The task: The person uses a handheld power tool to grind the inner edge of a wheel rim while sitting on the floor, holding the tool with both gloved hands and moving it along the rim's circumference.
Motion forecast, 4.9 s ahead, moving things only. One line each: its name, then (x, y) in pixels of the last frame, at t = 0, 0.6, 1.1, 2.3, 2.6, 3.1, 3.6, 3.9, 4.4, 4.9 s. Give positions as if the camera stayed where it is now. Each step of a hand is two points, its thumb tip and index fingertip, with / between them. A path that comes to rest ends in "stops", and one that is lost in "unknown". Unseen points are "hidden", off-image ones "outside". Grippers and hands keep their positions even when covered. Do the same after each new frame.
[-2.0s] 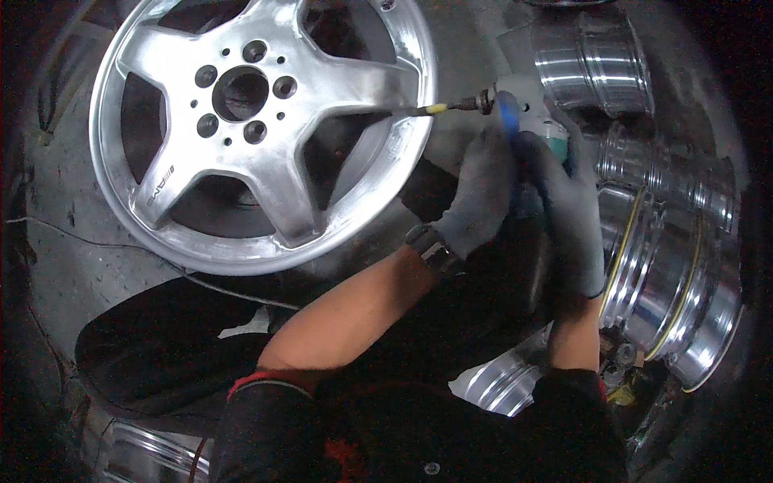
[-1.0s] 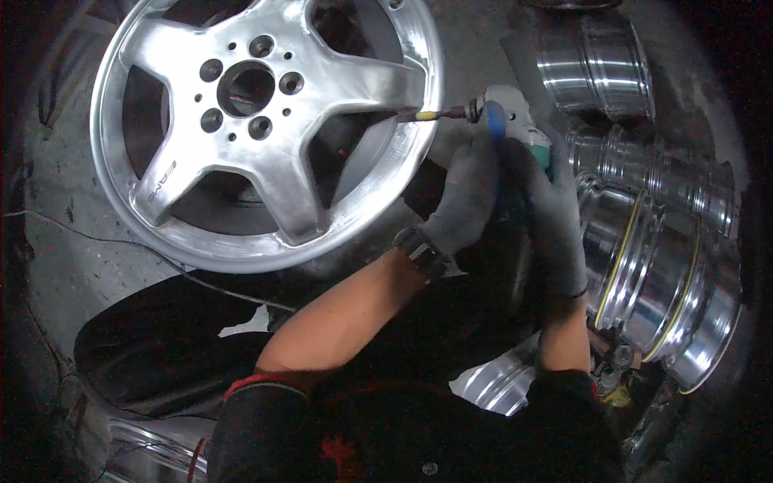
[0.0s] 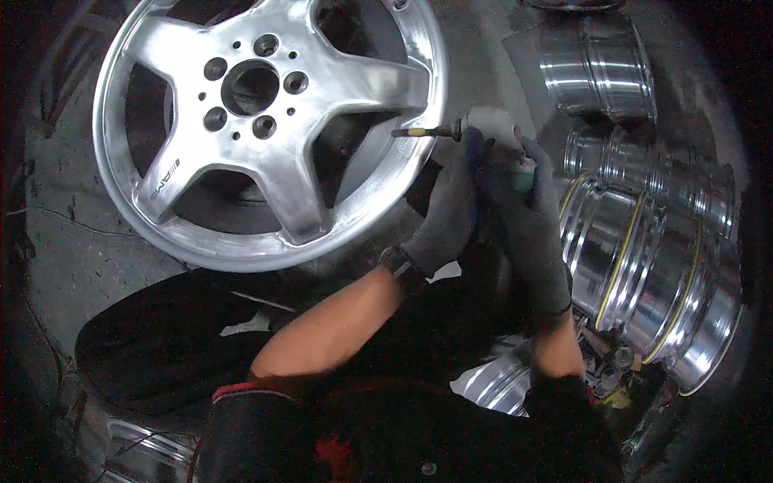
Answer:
angle grinder with yellow-banded sanding bit: (496, 150) (498, 149) (508, 126) (539, 134) (529, 140) (508, 150) (506, 144) (514, 141) (506, 129) (516, 140)
left hand: (470, 127)/(511, 134) (471, 129)/(506, 133) (470, 106)/(507, 112) (507, 116)/(539, 147) (498, 121)/(521, 125) (473, 124)/(508, 142) (479, 123)/(506, 134) (490, 123)/(513, 132) (480, 114)/(514, 118) (486, 121)/(514, 128)
right hand: (491, 170)/(511, 135) (489, 168)/(513, 130) (505, 136)/(520, 109) (542, 147)/(541, 129) (526, 150)/(538, 131) (507, 162)/(518, 139) (503, 151)/(516, 132) (517, 148)/(521, 131) (509, 140)/(516, 122) (516, 146)/(521, 130)

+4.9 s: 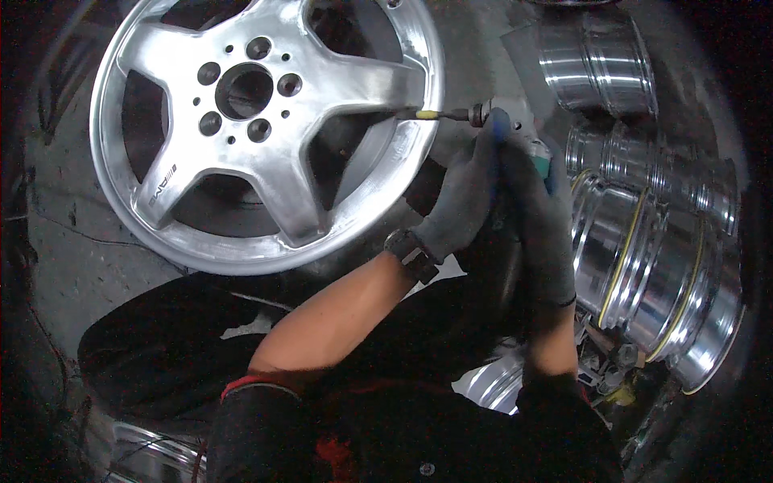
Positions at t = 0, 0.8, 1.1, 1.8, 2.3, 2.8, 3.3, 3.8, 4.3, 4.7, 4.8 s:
angle grinder with yellow-banded sanding bit: (516, 139) (519, 123) (522, 135) (540, 137) (534, 139) (545, 141) (535, 141) (520, 139) (506, 141) (518, 150) (510, 158)
left hand: (485, 120)/(514, 126) (487, 103)/(524, 135) (504, 109)/(529, 144) (500, 115)/(534, 138) (503, 115)/(537, 144) (519, 118)/(546, 147) (508, 124)/(530, 135) (482, 116)/(520, 119) (472, 114)/(509, 124) (489, 121)/(526, 148) (490, 133)/(516, 161)
right hand: (515, 145)/(521, 128) (524, 133)/(527, 116) (531, 141)/(527, 130) (538, 149)/(546, 133) (530, 149)/(541, 131) (542, 150)/(551, 132) (532, 151)/(539, 135) (510, 147)/(527, 125) (505, 152)/(521, 131) (515, 154)/(522, 140) (509, 166)/(517, 150)

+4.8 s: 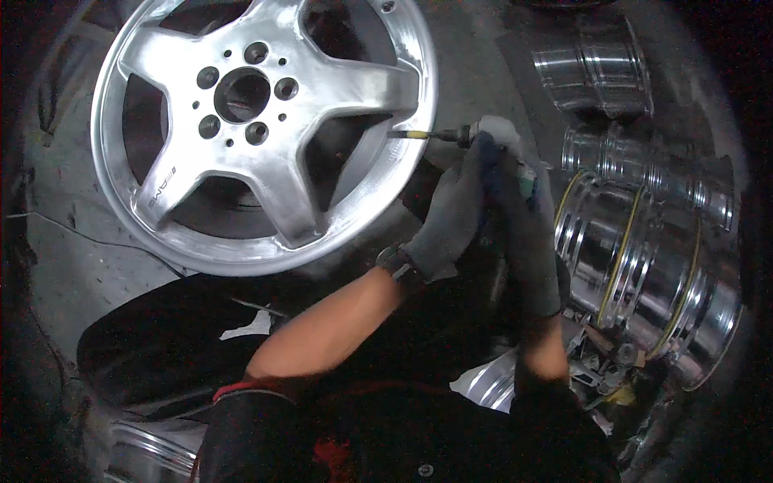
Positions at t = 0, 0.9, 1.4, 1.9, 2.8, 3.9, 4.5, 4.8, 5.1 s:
angle grinder with yellow-banded sanding bit: (501, 158) (483, 158) (484, 156) (482, 152) (485, 161) (499, 169) (513, 161) (505, 179) (518, 165)
left hand: (481, 134)/(507, 161) (460, 136)/(494, 140) (441, 130)/(491, 138) (454, 132)/(493, 134) (452, 135)/(488, 139) (479, 143)/(506, 159) (489, 139)/(511, 163) (490, 160)/(507, 178) (497, 140)/(523, 161)
right hand: (500, 166)/(508, 150) (470, 178)/(496, 144) (466, 172)/(497, 140) (465, 169)/(497, 139) (467, 183)/(499, 142) (490, 187)/(508, 156) (504, 176)/(512, 155) (505, 191)/(513, 165) (518, 182)/(521, 154)

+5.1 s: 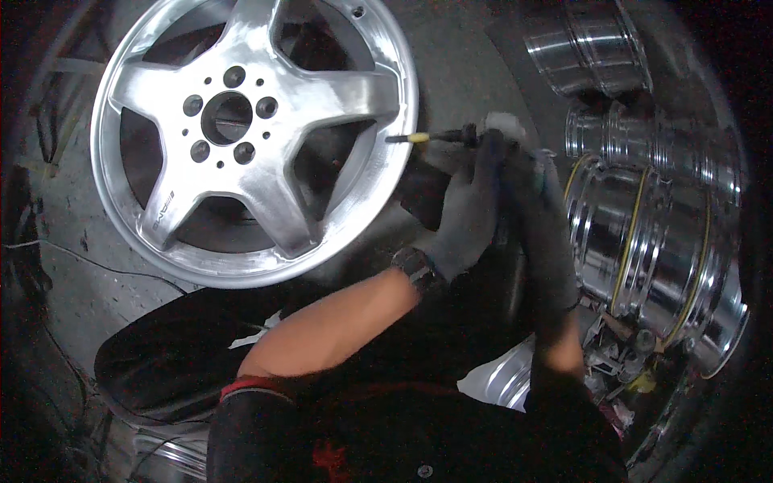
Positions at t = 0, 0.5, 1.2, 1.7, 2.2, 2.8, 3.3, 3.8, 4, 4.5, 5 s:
angle grinder with yellow-banded sanding bit: (508, 157) (510, 158) (518, 154) (518, 161) (513, 162) (507, 171) (487, 188) (495, 182) (506, 161) (500, 167) (490, 178)
left hand: (483, 134)/(515, 152) (489, 139)/(508, 155) (497, 130)/(515, 154) (490, 136)/(505, 162) (490, 142)/(505, 163) (484, 151)/(501, 170) (461, 173)/(486, 178) (479, 166)/(496, 175) (483, 138)/(499, 163) (479, 148)/(501, 169) (466, 158)/(489, 176)
right hand: (508, 175)/(511, 145) (515, 162)/(513, 148) (513, 162)/(514, 150) (510, 171)/(513, 154) (506, 178)/(506, 157) (507, 179)/(503, 162) (484, 205)/(495, 180) (496, 191)/(502, 171) (495, 171)/(495, 151) (495, 175)/(500, 159) (483, 193)/(494, 166)

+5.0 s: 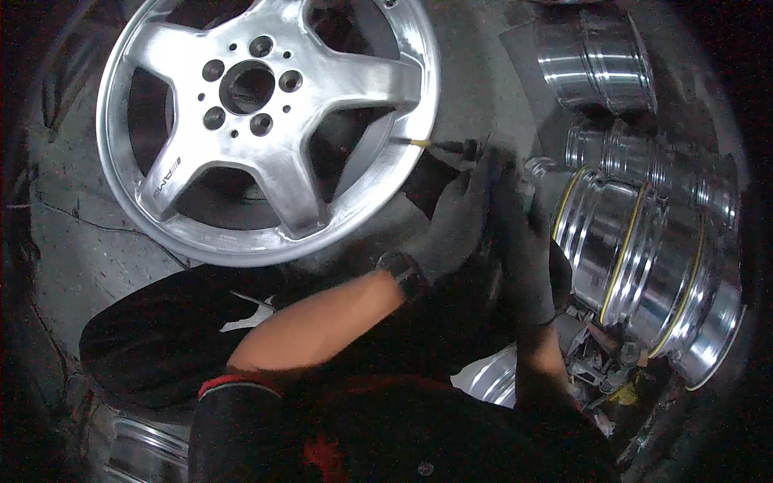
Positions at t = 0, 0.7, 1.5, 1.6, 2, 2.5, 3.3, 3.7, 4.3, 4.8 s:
angle grinder with yellow-banded sanding bit: (505, 176) (516, 168) (518, 169) (524, 168) (518, 174) (527, 159) (526, 162) (495, 204) (493, 203) (508, 167)
left hand: (486, 153)/(501, 175) (503, 142)/(504, 177) (500, 145)/(505, 182) (503, 144)/(511, 179) (501, 148)/(510, 187) (514, 136)/(518, 174) (506, 143)/(509, 179) (478, 184)/(493, 199) (479, 182)/(489, 210) (488, 136)/(512, 160)
right hand: (499, 189)/(509, 165) (512, 176)/(514, 161) (528, 180)/(514, 161) (531, 178)/(517, 161) (517, 190)/(516, 172) (524, 175)/(518, 160) (527, 176)/(516, 158) (496, 214)/(500, 198) (494, 214)/(498, 196) (505, 173)/(512, 159)

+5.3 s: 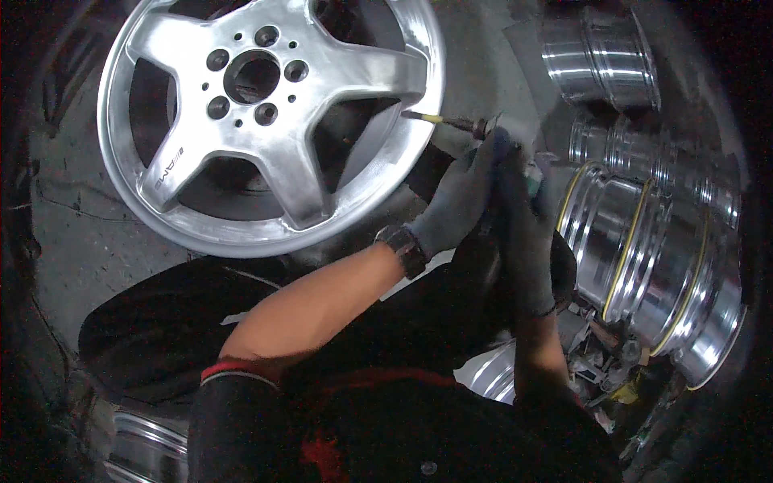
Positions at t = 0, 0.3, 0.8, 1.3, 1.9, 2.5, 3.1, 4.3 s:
angle grinder with yellow-banded sanding bit: (512, 157) (512, 157) (510, 150) (508, 158) (512, 154) (504, 165) (490, 168) (487, 176)
left hand: (492, 130)/(516, 157) (490, 131)/(512, 152) (481, 122)/(511, 154) (485, 135)/(512, 159) (482, 126)/(509, 151) (485, 137)/(511, 157) (458, 135)/(498, 151) (454, 141)/(496, 155)
right hand: (504, 168)/(513, 148) (500, 168)/(514, 146) (495, 156)/(507, 138) (493, 173)/(513, 147) (496, 164)/(514, 145) (490, 178)/(510, 152) (480, 175)/(504, 149) (472, 191)/(498, 158)

